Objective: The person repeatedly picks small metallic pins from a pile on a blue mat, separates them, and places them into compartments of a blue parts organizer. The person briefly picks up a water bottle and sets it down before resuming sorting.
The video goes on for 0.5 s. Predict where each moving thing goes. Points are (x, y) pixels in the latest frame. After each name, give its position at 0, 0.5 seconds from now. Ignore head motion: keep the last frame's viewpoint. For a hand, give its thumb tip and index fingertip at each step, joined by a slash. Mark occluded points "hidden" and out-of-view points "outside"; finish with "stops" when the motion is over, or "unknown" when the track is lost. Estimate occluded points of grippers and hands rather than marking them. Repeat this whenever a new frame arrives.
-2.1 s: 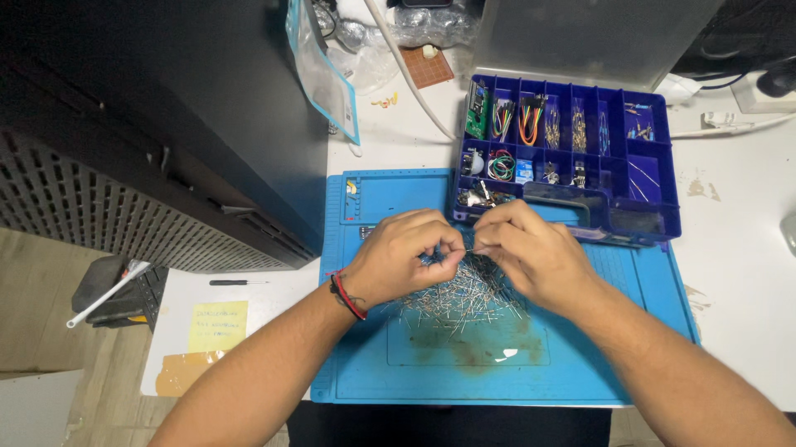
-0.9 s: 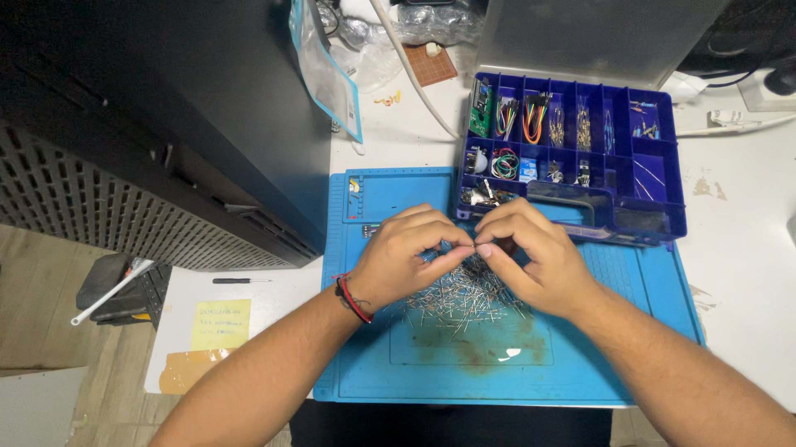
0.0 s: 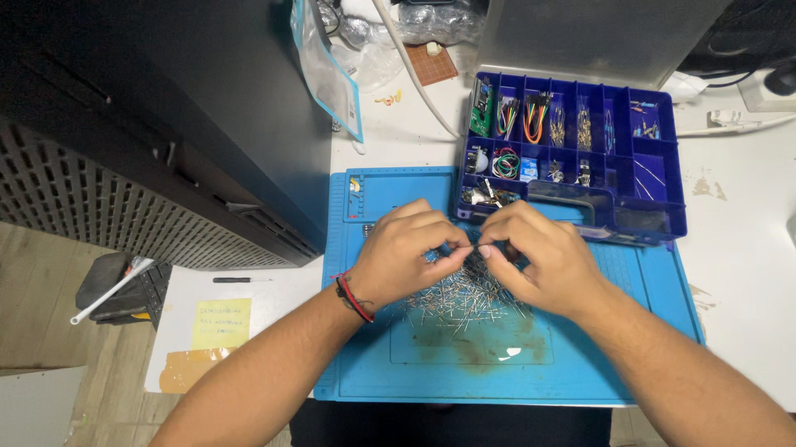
small resistor with thin metal leads: (475, 245) (589, 150)
left hand: (466, 247)/(467, 246) (467, 238)/(463, 213)
right hand: (481, 246)/(481, 245) (594, 147)/(603, 163)

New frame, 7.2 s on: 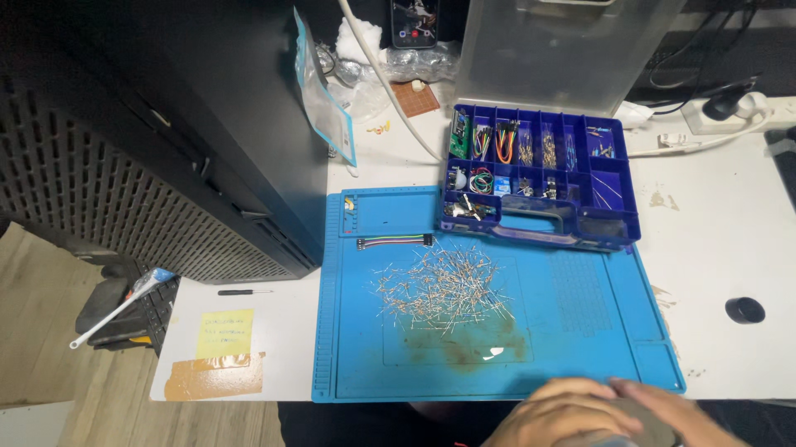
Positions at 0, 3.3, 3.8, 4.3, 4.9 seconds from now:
clear water bottle: (637, 427) hidden hidden (746, 219) (710, 223)
left hand: (591, 443)/(622, 429) (430, 229)/(421, 217) (420, 228)/(413, 229) stops

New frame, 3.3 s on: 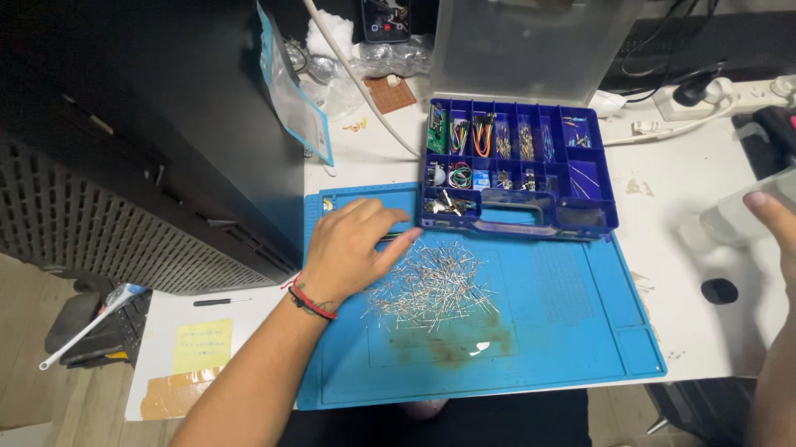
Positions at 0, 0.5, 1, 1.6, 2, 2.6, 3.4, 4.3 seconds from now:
clear water bottle: hidden hidden (727, 212) (692, 217) stops
left hand: (415, 231)/(405, 219) (405, 230)/(398, 231) (406, 233)/(396, 238) (404, 233)/(398, 236) (408, 264)/(406, 249) (403, 257)/(399, 257) (400, 261)/(404, 256) (411, 265)/(401, 268)

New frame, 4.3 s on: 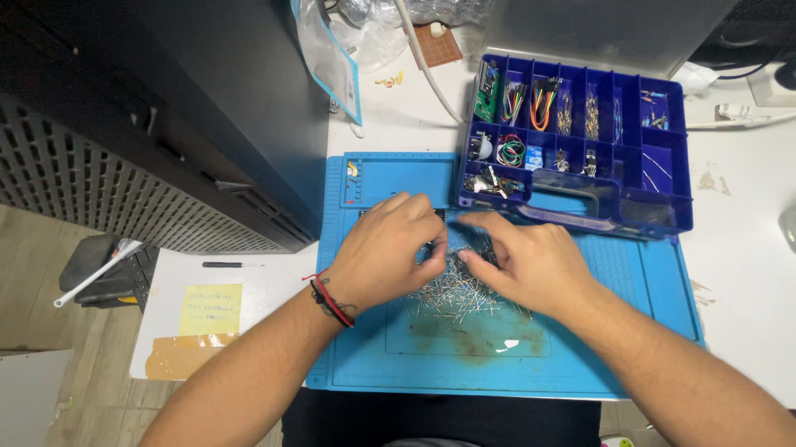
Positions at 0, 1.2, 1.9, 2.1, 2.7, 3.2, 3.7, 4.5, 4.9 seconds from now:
small resistor with thin metal leads: hidden (457, 251) (461, 250) (461, 252) (486, 240) (465, 243) (473, 242) (473, 248) (470, 249)
left hand: (440, 249)/(429, 251) (454, 251)/(445, 249) (457, 247)/(450, 250) (456, 248)/(450, 252) (449, 246)/(445, 249) (456, 246)/(456, 235) (468, 251)/(468, 234) (467, 254)/(468, 246) (471, 260)/(464, 247)
right hand: (469, 258)/(465, 225) (472, 255)/(465, 247) (471, 251)/(465, 246) (470, 249)/(464, 247) (491, 240)/(487, 239) (474, 245)/(469, 239) (483, 241)/(483, 241) (478, 251)/(478, 249) (478, 250)/(480, 250)

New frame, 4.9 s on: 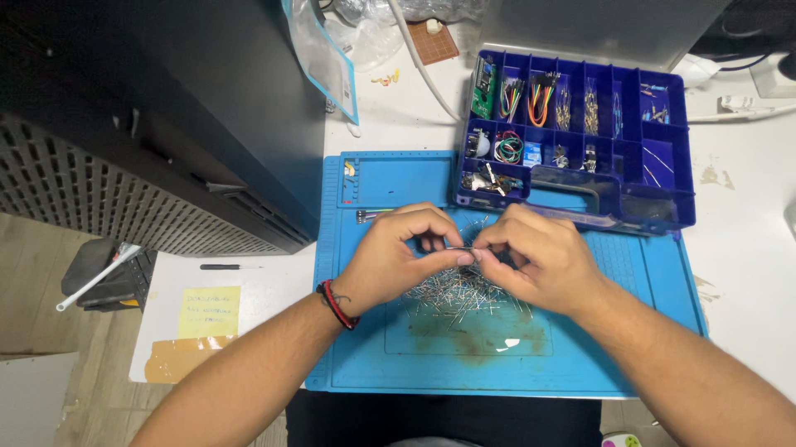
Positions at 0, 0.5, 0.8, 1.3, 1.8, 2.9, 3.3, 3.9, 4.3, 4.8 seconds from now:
small resistor with thin metal leads: (468, 248) (473, 244) (473, 246) (471, 244) (472, 230) hidden hidden hidden hidden hidden
left hand: (469, 259)/(461, 246) (469, 252)/(473, 244) (468, 249)/(474, 246) (465, 247)/(470, 247) (457, 232)/(463, 229) (453, 227)/(454, 225) (451, 250)/(457, 238) (451, 254)/(449, 248) stops
right hand: (476, 249)/(478, 249) (478, 244)/(482, 247) (478, 247)/(481, 250) (477, 245)/(478, 243) (487, 230)/(484, 227) (624, 123)/(631, 98) (505, 238)/(503, 232) (494, 245)/(480, 230) (485, 252)/(482, 242) (486, 253)/(486, 239)

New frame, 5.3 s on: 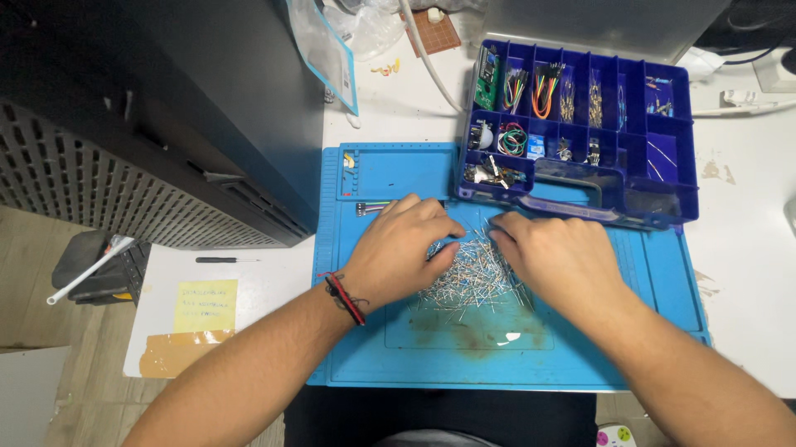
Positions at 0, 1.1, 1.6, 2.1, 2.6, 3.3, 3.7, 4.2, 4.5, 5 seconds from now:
left hand: (454, 248)/(454, 241) (461, 244)/(465, 216) (460, 230)/(462, 229) (466, 234)/(472, 233) (467, 235)/(470, 217) (472, 241)/(474, 227) (473, 242)/(474, 235) (472, 237)/(480, 231) (470, 236)/(478, 233) (474, 242)/(480, 230)
right hand: (504, 236)/(509, 228) (494, 237)/(502, 229) (488, 242)/(494, 237) (486, 231)/(482, 230) (488, 228)/(489, 227) (483, 233)/(484, 234) (483, 232)/(487, 234) (485, 232)/(489, 233) (484, 235)/(486, 234) (483, 238)/(486, 236)

